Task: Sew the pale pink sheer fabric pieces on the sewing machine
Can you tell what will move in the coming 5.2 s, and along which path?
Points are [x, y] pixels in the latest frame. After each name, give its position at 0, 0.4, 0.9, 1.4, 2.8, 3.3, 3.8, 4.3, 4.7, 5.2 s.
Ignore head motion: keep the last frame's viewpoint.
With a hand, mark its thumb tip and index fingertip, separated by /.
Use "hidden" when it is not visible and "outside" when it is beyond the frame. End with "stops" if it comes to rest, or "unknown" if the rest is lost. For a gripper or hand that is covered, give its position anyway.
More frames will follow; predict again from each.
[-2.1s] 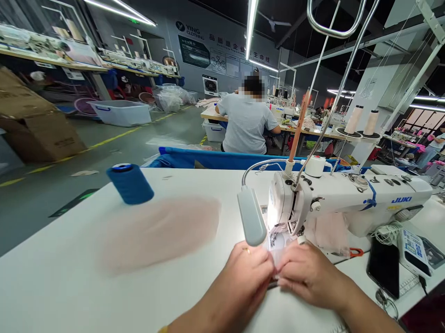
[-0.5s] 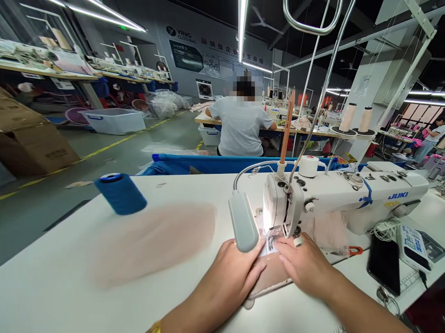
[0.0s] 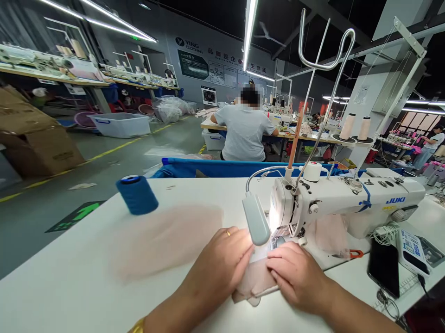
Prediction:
pale pink sheer fabric piece: [256, 277] [256, 297] [265, 283] [267, 284] [269, 286] [270, 287] [273, 288] [276, 280] [276, 275] [277, 273]
right hand: [275, 273]/[263, 270] [270, 294]/[260, 292] [280, 282]/[276, 291] [275, 277]/[279, 275] [276, 270]/[278, 274] [278, 270]/[281, 275] [281, 263]/[281, 269] [285, 263]/[278, 271] [285, 258]/[278, 264] [290, 268]/[275, 263]

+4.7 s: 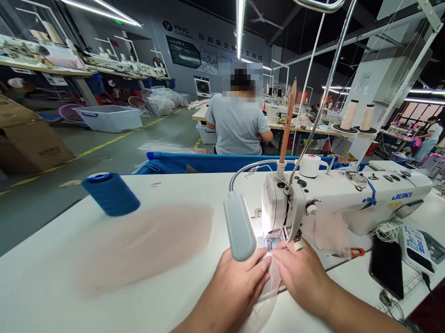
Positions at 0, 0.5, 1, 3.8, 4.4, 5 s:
pale pink sheer fabric piece: [272, 278] [273, 276] [268, 261] [271, 264] [277, 265] [274, 274]
left hand: [261, 265]/[272, 264] [272, 293]/[275, 269] [254, 264]/[262, 264] [265, 258]/[273, 270] [258, 258]/[253, 272] [269, 285]/[267, 292]
right hand: [282, 259]/[274, 266] [287, 270]/[271, 265] [279, 254]/[271, 264] [288, 261]/[274, 256] [297, 252]/[282, 253] [283, 275]/[269, 280]

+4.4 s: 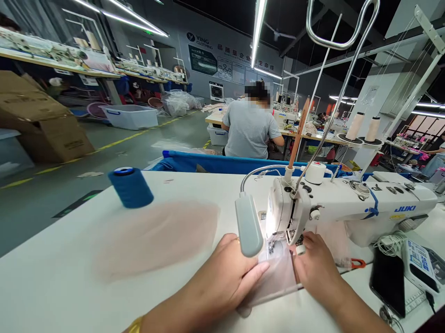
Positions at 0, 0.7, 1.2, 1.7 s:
pale pink sheer fabric piece: [277, 269] [273, 278] [275, 278] [274, 273]
left hand: [260, 259]/[253, 274] [269, 288]/[266, 295] [266, 291]/[268, 293] [262, 277]/[267, 287]
right hand: [297, 258]/[283, 257] [283, 280]/[269, 284] [286, 276]/[275, 282] unknown

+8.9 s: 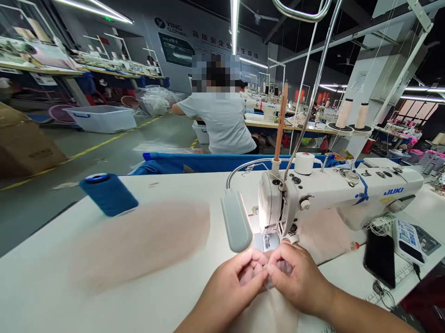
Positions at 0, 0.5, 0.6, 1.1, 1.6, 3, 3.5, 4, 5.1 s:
pale pink sheer fabric piece: [268, 291] [269, 294] [269, 294] [270, 288] [273, 279] [268, 272] [268, 252] [270, 280] [265, 264]
right hand: [269, 268]/[272, 274] [272, 270]/[274, 275] [272, 269]/[274, 275] [274, 263]/[277, 269] [279, 260]/[270, 270] [278, 266]/[279, 277] [282, 242]/[283, 250] [280, 282]/[291, 286] [272, 264]/[272, 263]

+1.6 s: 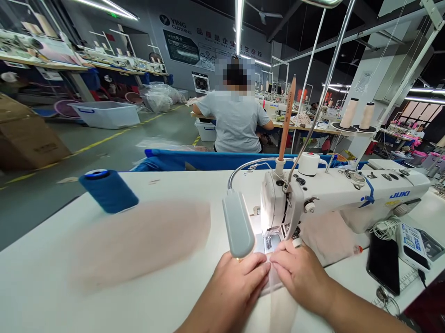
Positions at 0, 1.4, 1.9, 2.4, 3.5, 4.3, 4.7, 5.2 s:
pale pink sheer fabric piece: [274, 282] [269, 274] [269, 254] [271, 283] [266, 266] [270, 273] [270, 269] [271, 265]
right hand: [280, 262]/[271, 273] [279, 269]/[281, 280] [284, 245]/[284, 253] [282, 286]/[293, 290] [273, 266]/[273, 266] [278, 280]/[285, 286] [282, 271]/[279, 276] [284, 268]/[280, 274]

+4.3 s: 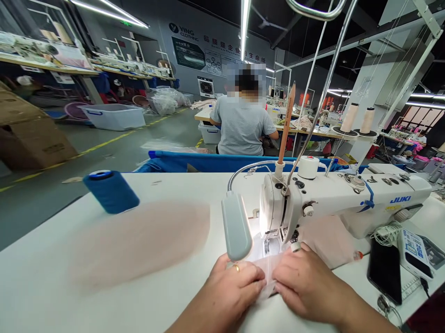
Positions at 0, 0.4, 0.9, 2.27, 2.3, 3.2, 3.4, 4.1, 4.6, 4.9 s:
pale pink sheer fabric piece: [268, 277] [269, 274] [270, 270] [267, 274] [267, 274] [273, 276] [273, 277] [274, 259] [269, 267] [266, 272]
left hand: [250, 286]/[260, 299] [251, 274]/[263, 283] unknown
right hand: [276, 285]/[283, 292] [281, 276]/[277, 281] [283, 273]/[278, 279] [285, 268]/[267, 264] [284, 271]/[266, 266] [288, 271]/[280, 276] [284, 272]/[278, 274] [282, 245]/[280, 262] [275, 256]/[271, 270] [261, 284]/[263, 273]

